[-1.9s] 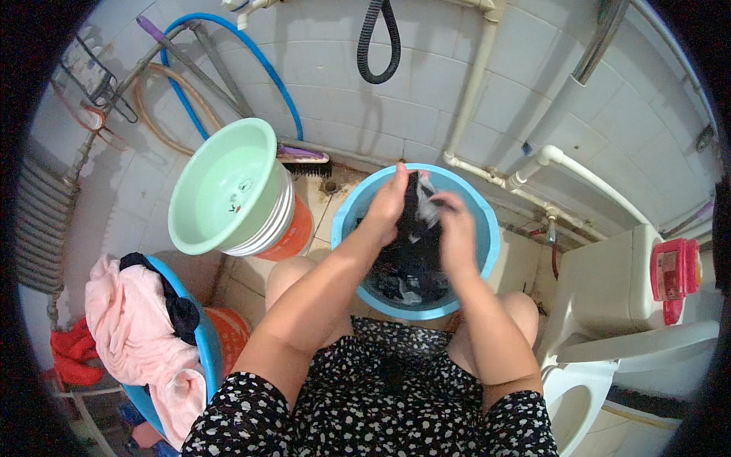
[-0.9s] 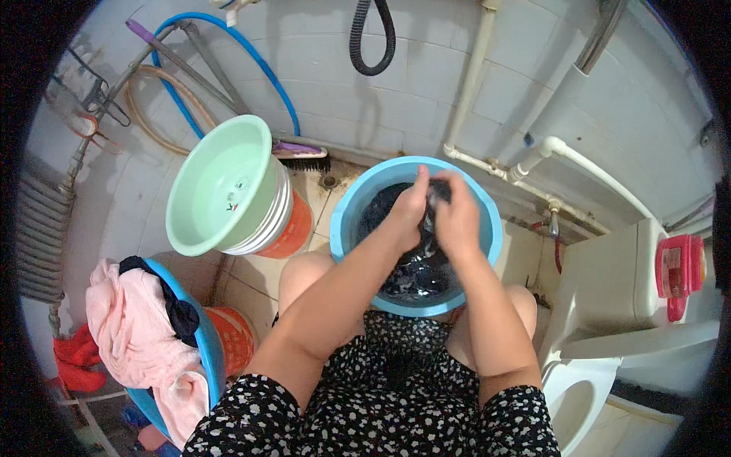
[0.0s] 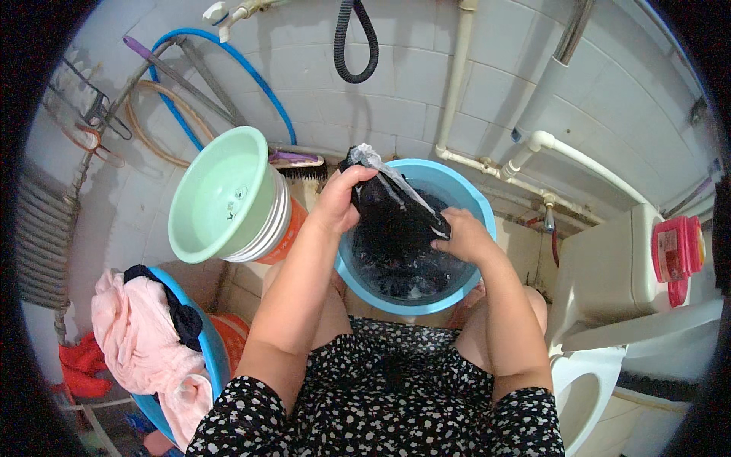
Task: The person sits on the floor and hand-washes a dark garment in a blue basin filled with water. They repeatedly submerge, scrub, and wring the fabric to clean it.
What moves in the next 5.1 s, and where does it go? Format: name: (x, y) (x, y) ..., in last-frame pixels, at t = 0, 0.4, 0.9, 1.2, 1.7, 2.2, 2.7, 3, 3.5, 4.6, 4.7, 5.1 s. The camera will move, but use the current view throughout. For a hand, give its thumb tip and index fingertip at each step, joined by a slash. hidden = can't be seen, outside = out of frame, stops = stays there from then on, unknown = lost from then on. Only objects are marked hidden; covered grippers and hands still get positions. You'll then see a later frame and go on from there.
black garment with white lace trim: (394, 217) (407, 213) (406, 229) (420, 232) (442, 221) (402, 213) (417, 214) (422, 238) (394, 220) (398, 221) (405, 232) (401, 216)
left hand: (369, 168)/(377, 166) (367, 152)/(388, 161) (402, 186)/(415, 190) (416, 189)/(425, 193) (433, 219)/(418, 195) (380, 157)/(405, 162) (390, 194)/(413, 196) (446, 209)/(450, 205) (371, 173)/(389, 164) (400, 186)/(411, 189) (403, 184)/(411, 188) (378, 156)/(400, 159)
right hand: (438, 241)/(439, 213) (443, 196)/(445, 174) (408, 190)/(413, 201) (420, 180)/(427, 181) (490, 164)/(490, 167) (417, 212)/(422, 207) (398, 190)/(410, 195) (444, 164)/(444, 178) (418, 233)/(423, 207) (393, 203)/(408, 201) (409, 186)/(420, 188) (436, 183)/(419, 183)

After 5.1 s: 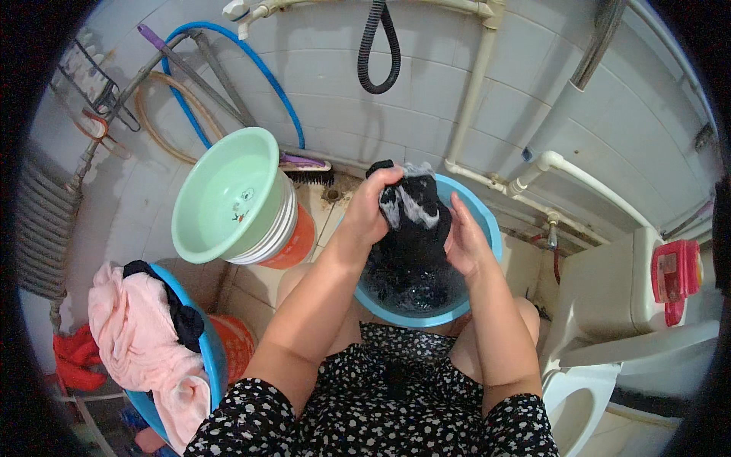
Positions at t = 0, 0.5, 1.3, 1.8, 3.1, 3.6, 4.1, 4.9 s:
black garment with white lace trim: (411, 228) (420, 238) (448, 244) (411, 219) (433, 234) (427, 234) (418, 239) (420, 236)
left hand: (393, 168)/(415, 172) (411, 178)/(423, 188) (467, 242)/(455, 233) (389, 168)/(403, 170) (409, 187)/(428, 190) (407, 187)/(423, 192) (419, 205)/(434, 210) (400, 182)/(421, 194)
right hand: (447, 197)/(430, 196) (399, 245)/(408, 235) (476, 183)/(475, 189) (432, 216)/(432, 202) (478, 183)/(455, 190) (456, 196)/(453, 204) (423, 199)/(426, 202) (400, 238)/(410, 225)

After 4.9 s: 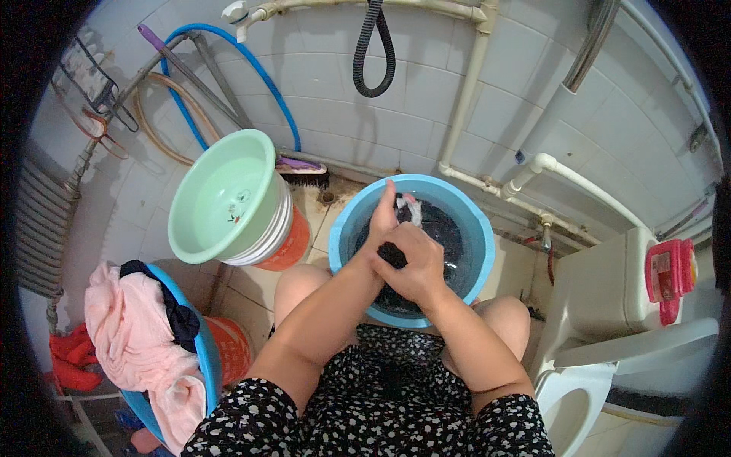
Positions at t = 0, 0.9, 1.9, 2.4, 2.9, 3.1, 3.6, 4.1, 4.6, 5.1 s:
black garment with white lace trim: (411, 238) (414, 239) (419, 228) (419, 248) (422, 241) (408, 253) (406, 252) (414, 246) (400, 244) (402, 249)
left hand: (391, 184)/(413, 197) (390, 178)/(415, 187) (368, 166)/(398, 161) (406, 196)/(421, 198) (400, 186)/(418, 191) (406, 194)/(415, 199) (383, 252)/(386, 231) (401, 201)/(404, 205) (410, 206)/(421, 210) (404, 197)/(412, 202)
right hand: (391, 239)/(401, 227) (418, 218)/(431, 190) (479, 203)/(482, 187) (417, 204)/(425, 203) (441, 189)/(444, 195) (417, 204)/(427, 205) (418, 255)/(423, 242) (432, 219)/(431, 202) (419, 217)/(424, 212) (417, 212)/(423, 211)

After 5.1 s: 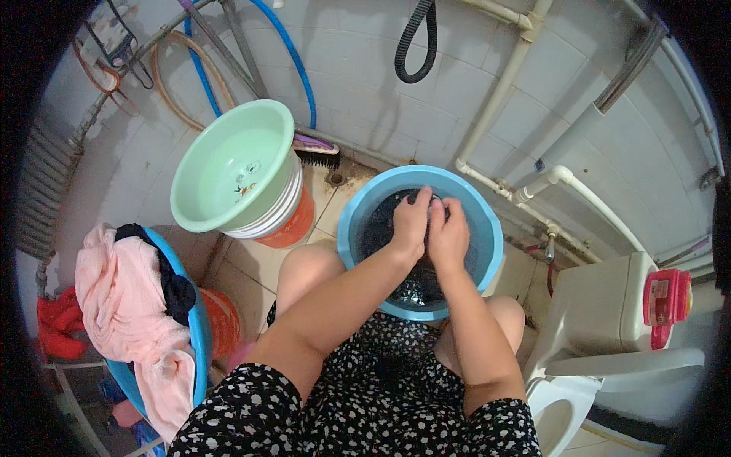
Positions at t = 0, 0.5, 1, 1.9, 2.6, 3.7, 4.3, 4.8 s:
black garment with white lace trim: (416, 240) (416, 241) (417, 238) (420, 243) (420, 247) (418, 242) (420, 241) (435, 227)
left hand: (425, 188)/(431, 194) (400, 239)/(397, 224) (415, 183)/(425, 185) (419, 204)/(406, 197) (424, 192)/(413, 192) (398, 244)/(398, 228) (422, 192)/(432, 201) (376, 145)/(389, 150)
right hand: (437, 204)/(442, 204) (435, 259)/(439, 238) (426, 220)/(435, 215) (458, 210)/(467, 206) (420, 215)/(430, 205) (436, 253)/(444, 235) (408, 235)/(421, 242) (515, 199)/(513, 204)

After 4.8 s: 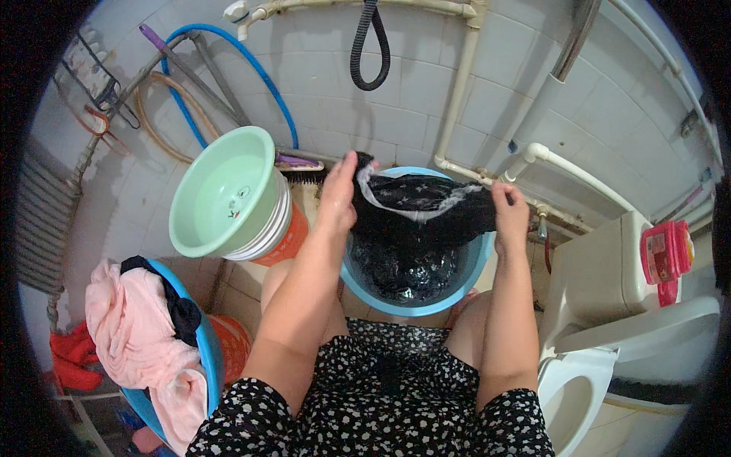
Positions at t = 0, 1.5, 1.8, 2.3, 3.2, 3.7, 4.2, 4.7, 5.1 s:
black garment with white lace trim: (418, 223) (411, 222) (407, 234) (444, 232) (411, 238) (406, 231) (429, 222) (417, 237) (430, 235)
left hand: (351, 153)/(365, 157) (360, 162)/(364, 158) (418, 206)/(422, 198) (404, 243)/(399, 226) (402, 200)/(417, 200) (398, 172)/(409, 179) (401, 176)/(414, 184) (409, 197)/(423, 197) (428, 205)/(436, 197)
right hand: (493, 183)/(492, 188) (476, 192)/(477, 185) (425, 218)/(432, 205) (484, 188)/(481, 185) (417, 200)/(425, 214) (416, 214)/(426, 213) (472, 190)/(471, 180) (427, 197)/(432, 210) (453, 174)/(447, 191)

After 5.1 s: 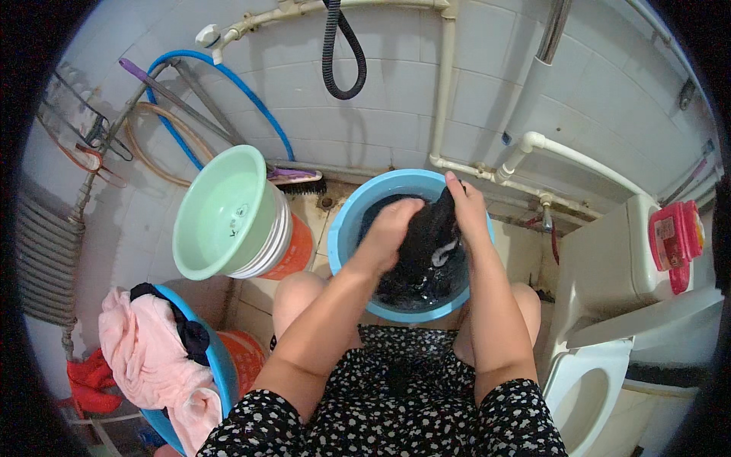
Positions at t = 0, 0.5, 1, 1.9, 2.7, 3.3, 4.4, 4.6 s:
black garment with white lace trim: (429, 240) (421, 241) (402, 222) (405, 225) (416, 240) (417, 234) (382, 237) (378, 235)
left hand: (423, 210)/(432, 200) (418, 213)/(425, 202) (335, 170)/(344, 163) (344, 174)/(346, 163) (364, 220)/(358, 205) (371, 205)/(369, 187) (354, 161)/(368, 170) (330, 156)/(344, 162)
right hand: (448, 175)/(445, 191) (435, 215)/(438, 195) (473, 215)/(476, 208) (481, 185)/(475, 196) (476, 208)/(470, 188) (474, 203)/(470, 190) (410, 255)/(407, 238) (414, 248)/(420, 241)

